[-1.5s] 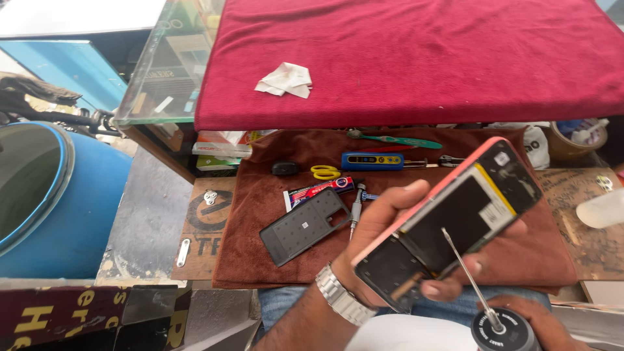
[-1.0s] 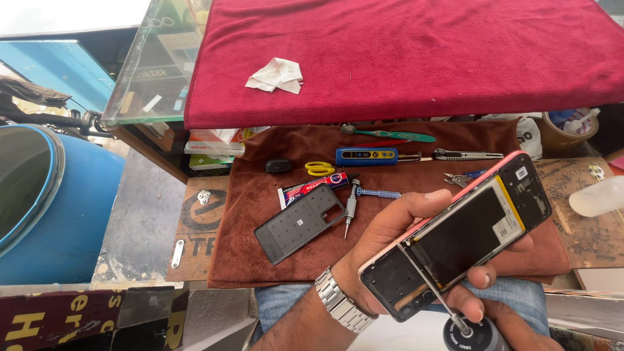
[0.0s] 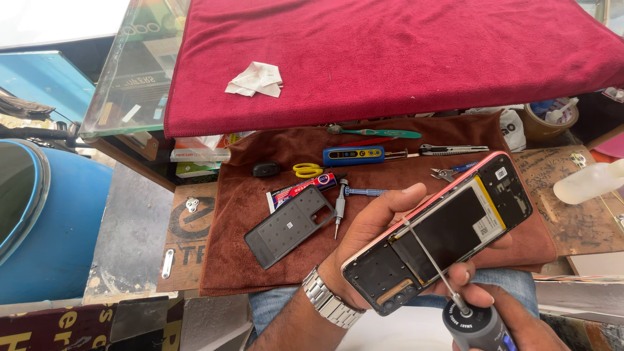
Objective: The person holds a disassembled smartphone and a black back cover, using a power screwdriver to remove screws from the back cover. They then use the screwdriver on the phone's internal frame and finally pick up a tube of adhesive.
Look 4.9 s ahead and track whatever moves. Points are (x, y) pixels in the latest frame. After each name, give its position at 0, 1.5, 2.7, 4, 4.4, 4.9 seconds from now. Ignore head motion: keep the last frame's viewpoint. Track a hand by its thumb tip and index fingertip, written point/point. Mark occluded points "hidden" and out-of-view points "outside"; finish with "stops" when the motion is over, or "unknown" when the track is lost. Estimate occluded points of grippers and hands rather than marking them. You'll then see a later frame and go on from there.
opened smartphone with red frame: (437, 233) (434, 239) (384, 213) (392, 208) stops
dark gray power screwdriver: (476, 328) (530, 303) (515, 304) (492, 319) (495, 317) (494, 314)
left hand: (410, 191)/(459, 229) (405, 197)/(471, 220) (351, 173)/(432, 162) (358, 160)/(434, 156) (363, 167)/(436, 163) (360, 164)/(434, 157)
right hand: (465, 338)/(463, 285) (528, 302)/(517, 270) (513, 309)/(503, 279) (473, 334)/(477, 282) (477, 329)/(485, 289) (473, 323)/(475, 280)

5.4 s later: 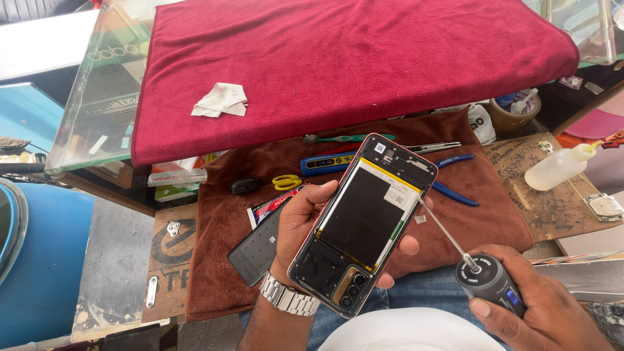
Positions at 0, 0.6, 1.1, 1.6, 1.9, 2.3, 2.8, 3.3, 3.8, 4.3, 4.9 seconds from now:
opened smartphone with red frame: (364, 224) (339, 193) (306, 184) (276, 228) (264, 242) (256, 252) (241, 251) (248, 252) (249, 253) (290, 203) (303, 198)
dark gray power screwdriver: (489, 285) (475, 290) (448, 316) (440, 309) (432, 315) (435, 311) (451, 295) (436, 308) (435, 307) (452, 303) (450, 314)
left hand: (330, 184)/(390, 182) (298, 165)/(354, 135) (262, 185)/(312, 140) (291, 244)/(229, 184) (298, 254)/(207, 208) (285, 281)/(245, 192) (251, 293)/(186, 211) (269, 286)/(189, 208) (270, 282)/(192, 209) (220, 209)/(292, 150) (234, 187)/(324, 140)
right hand: (477, 296)/(481, 262) (465, 309)/(465, 269) (437, 331)/(440, 282) (428, 324)/(432, 275) (420, 332)/(424, 279) (421, 323)/(428, 277) (438, 305)/(445, 267) (418, 321)/(426, 272) (422, 321)/(427, 275) (437, 311)/(443, 270) (433, 325)/(441, 280)

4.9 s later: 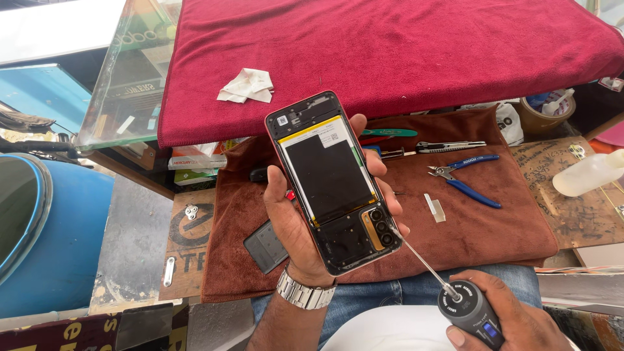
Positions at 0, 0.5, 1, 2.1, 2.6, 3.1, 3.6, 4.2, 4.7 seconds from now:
opened smartphone with red frame: (333, 181) (349, 188) (345, 185) (339, 193) (352, 196) (356, 199) (354, 196) (314, 206) (354, 209)
dark gray power screwdriver: (470, 312) (468, 310) (467, 310) (467, 308) (465, 307) (464, 307) (491, 296) (481, 310) (469, 296)
left hand: (266, 167)/(358, 124) (293, 161)/(381, 136) (290, 160)/(372, 137) (336, 210)/(345, 129) (338, 216)/(360, 133) (334, 212)/(366, 137) (285, 175)/(382, 144) (341, 224)/(311, 135) (401, 221)/(381, 158)
right hand: (452, 322)/(461, 278) (453, 321)/(461, 278) (451, 320)/(459, 275) (452, 315)/(462, 273) (453, 316)/(462, 274) (450, 315)/(460, 273) (473, 311)/(486, 267) (460, 323)/(477, 276) (454, 302)/(462, 266)

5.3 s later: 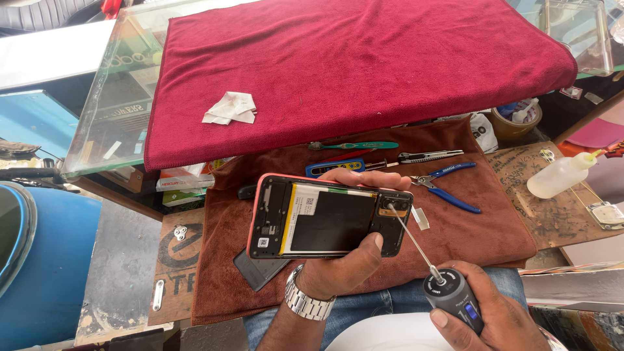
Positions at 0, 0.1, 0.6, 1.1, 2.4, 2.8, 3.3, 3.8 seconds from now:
opened smartphone with red frame: (330, 216) (333, 214) (369, 242) stops
dark gray power screwdriver: (453, 300) (447, 304) (468, 294) (453, 293) (441, 330) (441, 246) (406, 44) (433, 80)
left hand: (383, 235)/(361, 181) (381, 237)/(362, 178) (368, 241)/(372, 224) (401, 214)/(404, 210) (333, 231)/(348, 240) (33, 245)/(95, 258) (276, 227)/(274, 221) (289, 228)/(284, 227)
right hand: (440, 305)/(447, 271) (438, 315)/(442, 276) (465, 299)/(462, 264) (449, 308)/(444, 269) (446, 316)/(433, 291) (437, 275)/(421, 212) (400, 61)/(414, 18) (434, 224)/(433, 210)

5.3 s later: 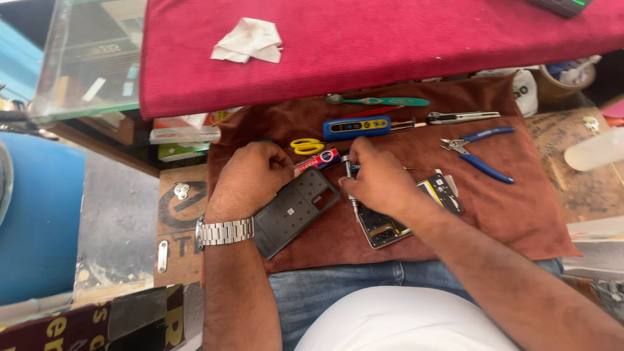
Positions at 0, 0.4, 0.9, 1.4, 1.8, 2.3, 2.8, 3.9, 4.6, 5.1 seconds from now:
black phone back cover: (294, 211) (294, 211) (294, 211) (293, 212) (287, 210) (312, 213) stops
red adhesive tube: (320, 161) (328, 160) (312, 175) (325, 171) (325, 171) (325, 171) (325, 171) (325, 171) (340, 169) (395, 169)
gray precision screwdriver: (350, 180) (493, 193) (454, 234) (344, 212) (326, 219) (431, 195) (529, 198) (556, 262) (422, 176) (515, 161)
small blue screwdriver: (383, 175) (383, 175) (383, 175) (383, 175) (383, 175) (383, 175) (383, 175) (383, 175) (383, 174) (470, 148)
small clear plastic tube: hidden hidden hidden hidden hidden (407, 179) (486, 182) (492, 189) stops
left hand: (297, 173)/(287, 170) (318, 169)/(305, 170) (299, 168)/(285, 175) (304, 196)/(292, 187) (298, 191)/(285, 185) (320, 189)/(311, 183) (343, 198)/(329, 197) (393, 211)/(363, 195) (326, 183)/(325, 157) (385, 184)/(390, 157)
right hand: (345, 181)/(357, 159) (499, 190)/(509, 160) (443, 241)/(430, 227) (332, 216)/(344, 202) (326, 218)/(317, 203) (416, 199)/(424, 185) (503, 195)/(516, 183) (522, 268)/(538, 259) (413, 184)/(414, 164) (502, 169)/(506, 150)

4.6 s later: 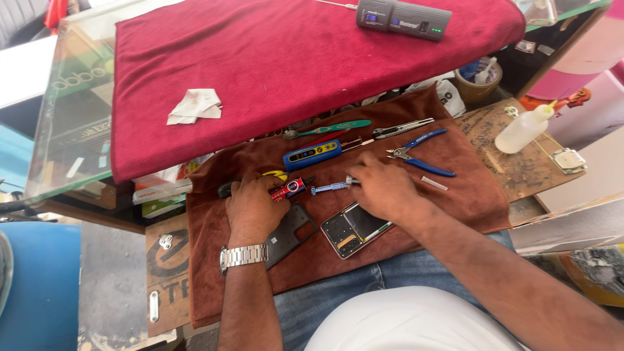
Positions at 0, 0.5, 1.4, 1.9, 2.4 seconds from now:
black phone back cover: (288, 232) (288, 232) (279, 235) (288, 221) (299, 209)
red adhesive tube: (288, 189) (328, 180) (424, 157) stops
gray precision screwdriver: (351, 181) (426, 154) (465, 157) (427, 176) (409, 180)
small blue screwdriver: (330, 187) (398, 151) stops
left hand: (283, 205)/(279, 182) (328, 195)/(327, 172) (285, 228)/(278, 204) (293, 198)/(290, 187) (307, 183)/(303, 173)
right hand: (356, 190)/(354, 173) (425, 163)/(424, 147) (439, 163)/(451, 141) (431, 166)/(424, 164) (399, 183)/(401, 175)

